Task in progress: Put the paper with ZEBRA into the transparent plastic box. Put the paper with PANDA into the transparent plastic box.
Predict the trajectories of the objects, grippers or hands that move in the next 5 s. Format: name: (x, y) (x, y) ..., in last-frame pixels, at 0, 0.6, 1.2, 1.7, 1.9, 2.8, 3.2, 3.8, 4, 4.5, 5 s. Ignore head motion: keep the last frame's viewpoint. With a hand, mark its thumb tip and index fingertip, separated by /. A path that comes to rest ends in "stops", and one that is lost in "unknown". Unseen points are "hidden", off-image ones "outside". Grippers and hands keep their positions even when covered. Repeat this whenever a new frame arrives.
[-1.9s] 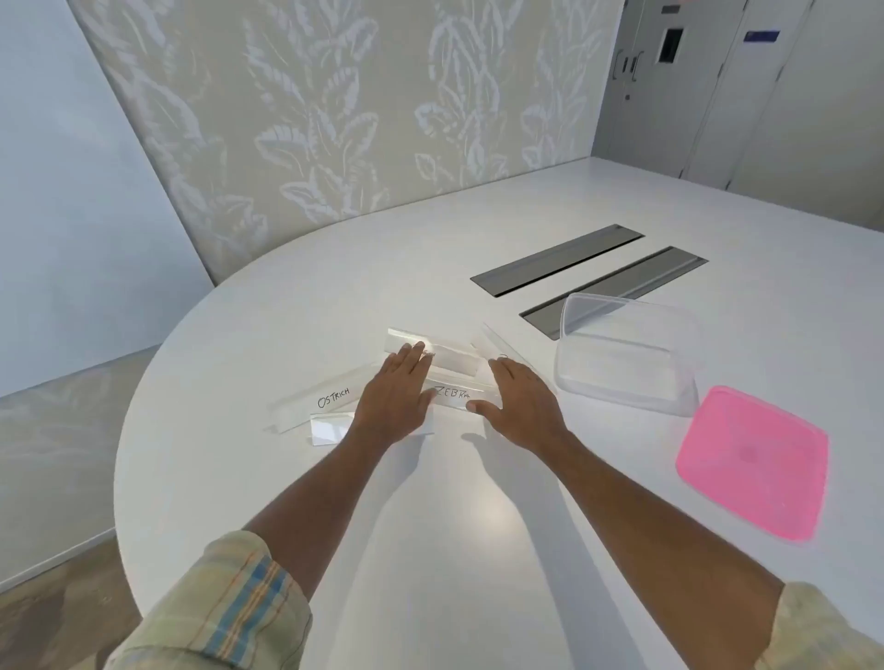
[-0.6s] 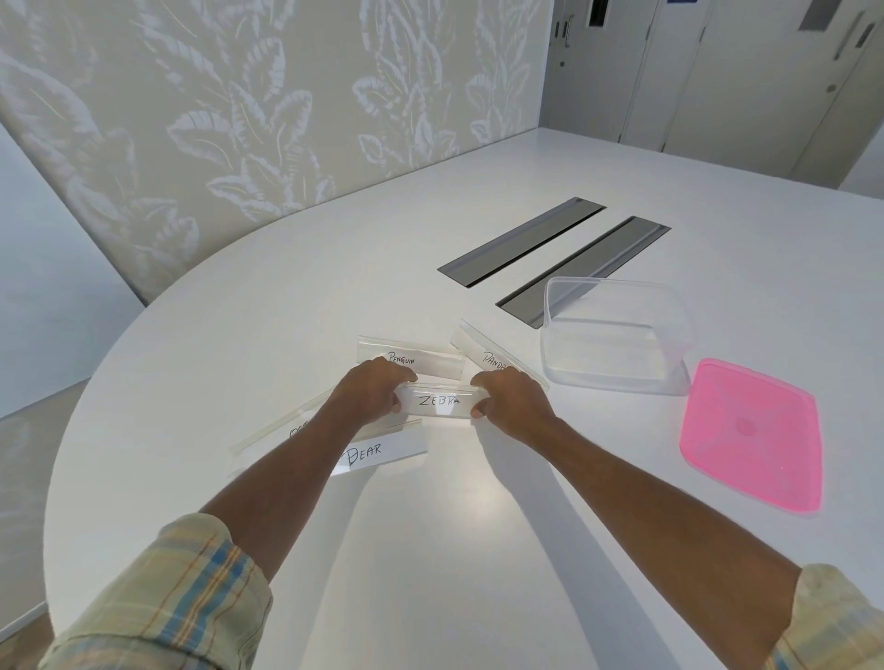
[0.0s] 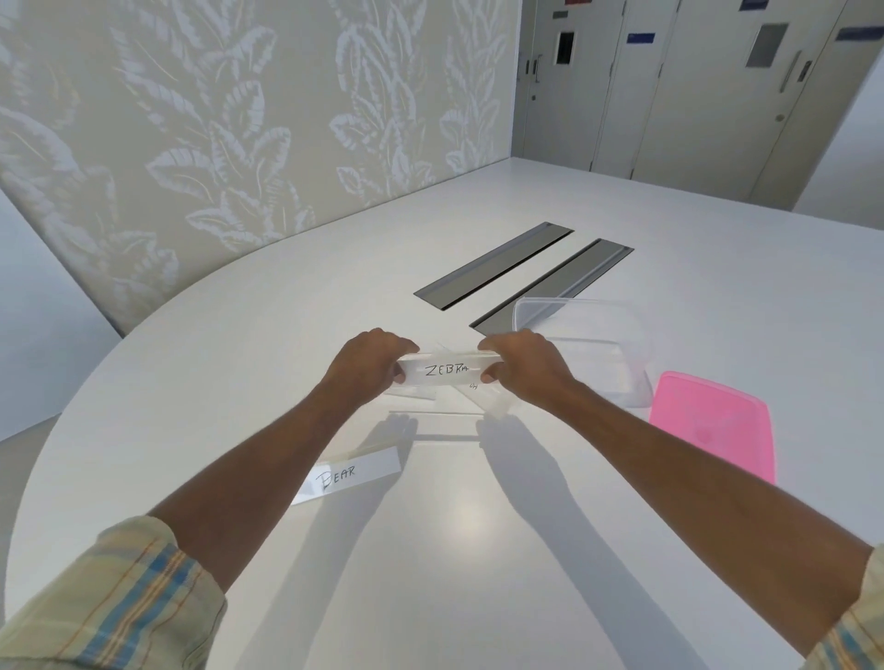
ZEBRA paper label: (447, 369) (552, 297) (584, 316) (578, 336) stops
PANDA paper label: (472, 390) (472, 390) (472, 390) (472, 390) (472, 390) (472, 390) (472, 390) (468, 376) (467, 377) (469, 362) (488, 321)
left hand: (379, 364)/(409, 353) (490, 300)/(505, 293) (532, 314)/(540, 307) (530, 332)/(538, 328) (529, 335)/(537, 332) (500, 274)/(506, 276) (454, 332)/(467, 320) (434, 365)/(455, 351) (433, 363)/(456, 352) (427, 347)/(449, 334) (438, 310)/(457, 298)
right hand: (493, 371)/(487, 355) (592, 306)/(580, 283) (616, 325)/(603, 304) (616, 338)/(607, 331) (617, 337)/(607, 333) (576, 302)/(582, 296) (503, 322)/(506, 313) (480, 400)/(491, 383) (488, 400)/(493, 384) (494, 383)/(495, 369) (523, 335)/(520, 322)

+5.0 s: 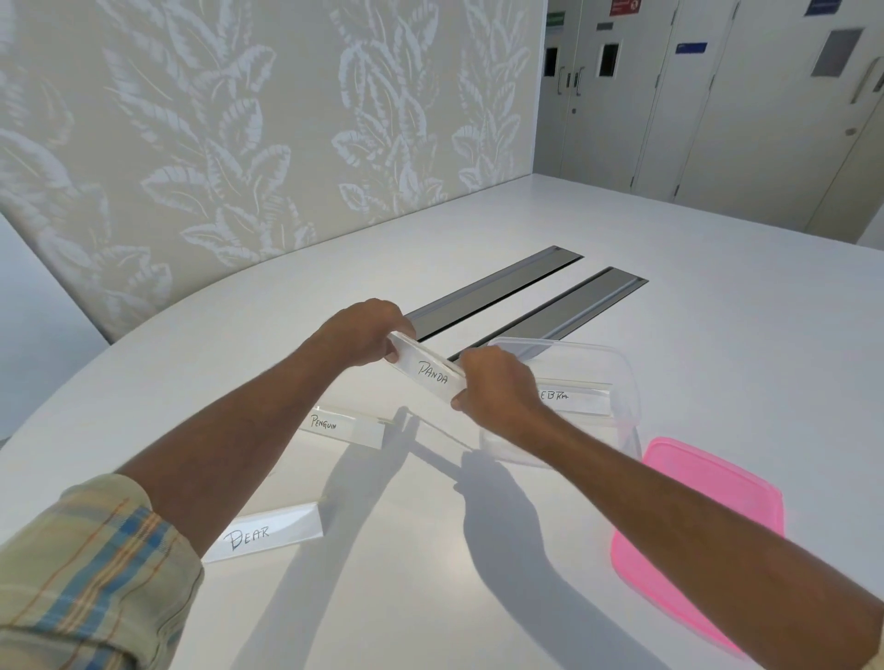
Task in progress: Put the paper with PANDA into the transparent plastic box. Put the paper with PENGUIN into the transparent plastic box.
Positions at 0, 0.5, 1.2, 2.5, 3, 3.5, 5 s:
PANDA paper label: (432, 370) (523, 342) (565, 364) (552, 388) stops
PENGUIN paper label: (330, 424) (330, 424) (330, 424) (330, 424) (330, 424) (330, 424) (339, 394)
left hand: (384, 352)/(411, 338) (462, 336)/(476, 323) (515, 366)/(533, 351) (511, 373)/(528, 365) (483, 339)/(499, 330) (313, 360)/(334, 337) (289, 394)/(326, 380)
right hand: (472, 389)/(473, 372) (565, 365)/(554, 339) (604, 377)/(589, 357) (592, 395)/(579, 377) (550, 358)/(551, 346) (428, 348)/(433, 339) (395, 408)/(398, 386)

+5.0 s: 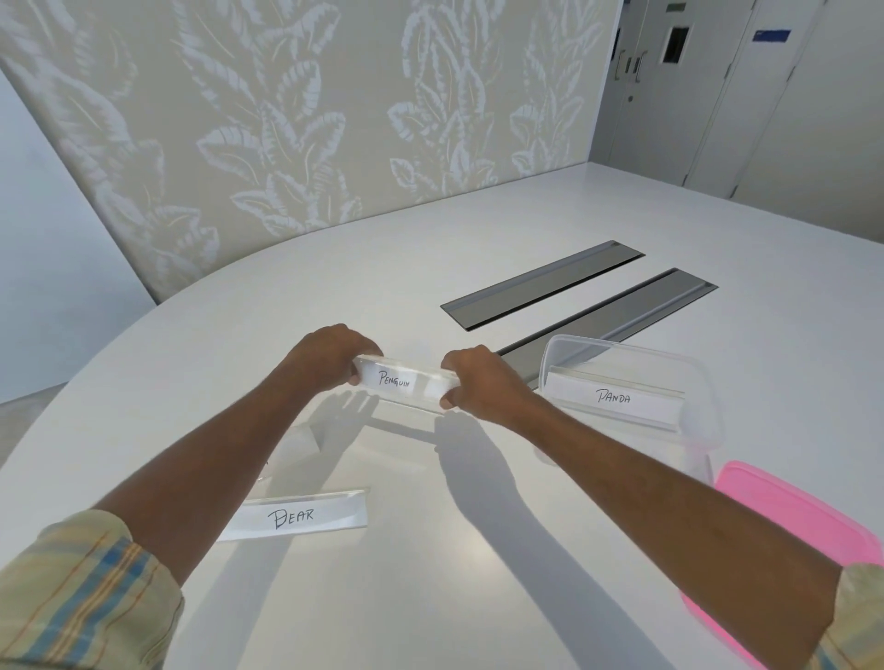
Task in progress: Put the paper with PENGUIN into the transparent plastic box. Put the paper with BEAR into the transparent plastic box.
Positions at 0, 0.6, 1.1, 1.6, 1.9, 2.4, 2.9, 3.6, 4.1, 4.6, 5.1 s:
PENGUIN paper label: (401, 381) (516, 347) (621, 346) (624, 371) (613, 386) (609, 393) stops
BEAR paper label: (291, 517) (291, 517) (291, 517) (291, 517) (291, 517) (291, 517) (291, 517) (291, 517) (291, 517) (291, 513) (337, 478)
left hand: (340, 374)/(377, 363) (448, 346)/(476, 334) (546, 343)/(560, 334) (563, 366)/(579, 345) (556, 378)/(569, 363) (560, 389)/(575, 367) (570, 358)/(568, 345) (327, 444)/(326, 428) (236, 523)/(256, 475) (221, 518)/(260, 502) (262, 475)/(299, 467)
right hand: (451, 401)/(454, 377) (580, 371)/(573, 341) (684, 373)/(672, 346) (683, 395)/(671, 363) (682, 400)/(671, 385) (676, 406)/(658, 386) (622, 373)/(619, 349) (379, 438)/(382, 409) (321, 508)/(321, 465) (333, 513)/(327, 496) (380, 476)/(372, 459)

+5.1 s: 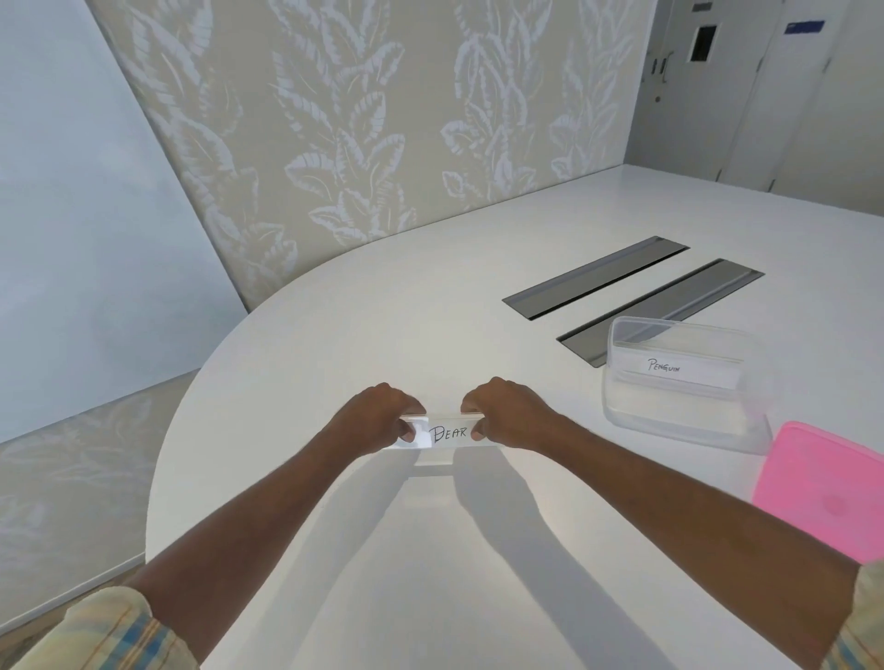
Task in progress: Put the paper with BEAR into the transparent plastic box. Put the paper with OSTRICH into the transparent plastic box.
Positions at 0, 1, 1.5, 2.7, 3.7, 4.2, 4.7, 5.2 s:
BEAR paper label: (447, 432) (656, 339) (674, 375) (671, 407) (678, 404) stops
left hand: (390, 430)/(416, 425) (623, 312)/(644, 314) (652, 360)/(663, 348) (647, 396)/(652, 383) (517, 340)/(517, 340) (371, 379)/(373, 374) (324, 428)/(316, 408) (330, 455)/(325, 424)
right hand: (484, 430)/(474, 418) (710, 351)/(702, 333) (732, 385)/(720, 363) (723, 403)/(710, 390) (595, 347)/(591, 328) (470, 374)/(465, 343) (411, 404)/(400, 372) (401, 423)/(386, 400)

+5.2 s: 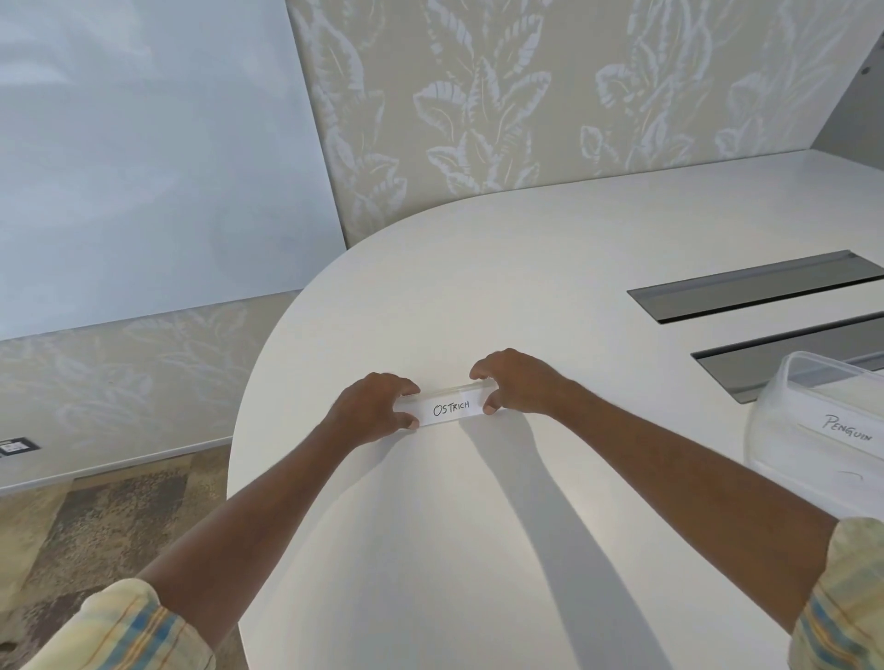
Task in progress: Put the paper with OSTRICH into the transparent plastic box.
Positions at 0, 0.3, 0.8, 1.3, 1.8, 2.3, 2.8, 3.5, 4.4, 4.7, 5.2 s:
OSTRICH paper label: (450, 407) (450, 408) (478, 396) (593, 389) (791, 407) outside outside outside outside outside outside
left hand: (413, 424)/(413, 388) (407, 419)/(414, 388) (426, 403)/(440, 376) (524, 386)/(544, 371) (686, 387)/(710, 370) (800, 391)/(829, 395) (847, 414)/(876, 400) (821, 441)/(827, 426) (815, 446)/(828, 432) outside outside
right hand: (495, 410)/(481, 379) (499, 409)/(488, 395) (526, 403)/(517, 383) (647, 405)/(634, 379) (833, 436)/(819, 403) outside outside outside outside outside outside

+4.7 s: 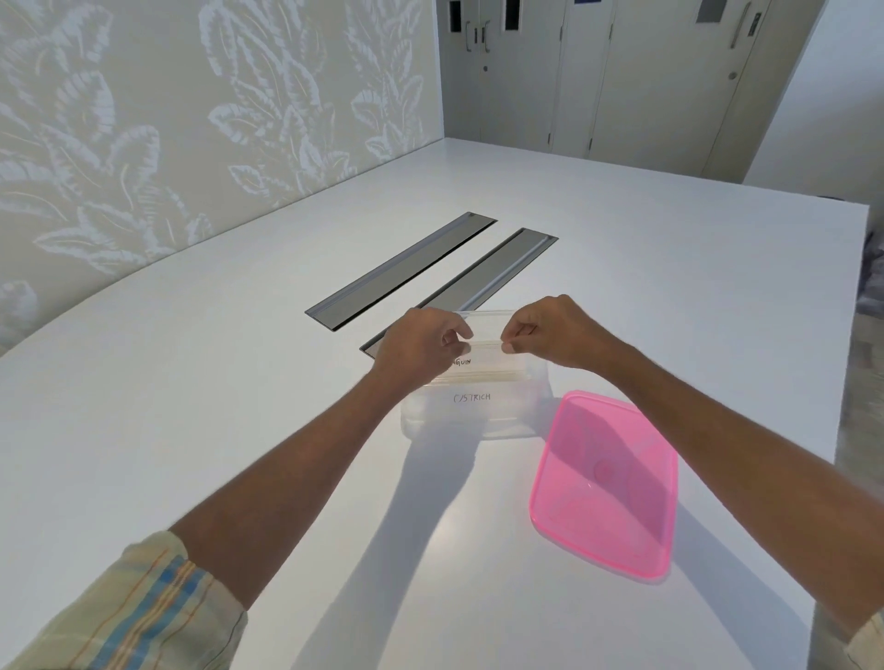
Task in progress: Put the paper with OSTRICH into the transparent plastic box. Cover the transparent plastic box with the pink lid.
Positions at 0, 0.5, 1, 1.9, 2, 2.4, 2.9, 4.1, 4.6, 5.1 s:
pink plastic lid: (605, 481) (605, 481) (608, 484) (602, 418) (592, 406) (570, 385) (516, 349) (469, 350) stops
left hand: (467, 349)/(468, 340) (541, 431)/(540, 427) (556, 473)/(552, 487) (562, 386)/(569, 408) (538, 349)/(566, 380) (499, 351)/(522, 355) (431, 330)/(454, 334) (397, 347)/(410, 346) (406, 328)/(403, 326) (408, 301)/(405, 314)
right hand: (511, 351)/(513, 346) (622, 423)/(625, 418) (663, 495)/(689, 469) (655, 439)/(656, 408) (637, 448)/(627, 412) (573, 460)/(575, 419) (602, 352)/(601, 349) (532, 336)/(544, 344) (532, 324)/(535, 328) (545, 325)/(544, 333)

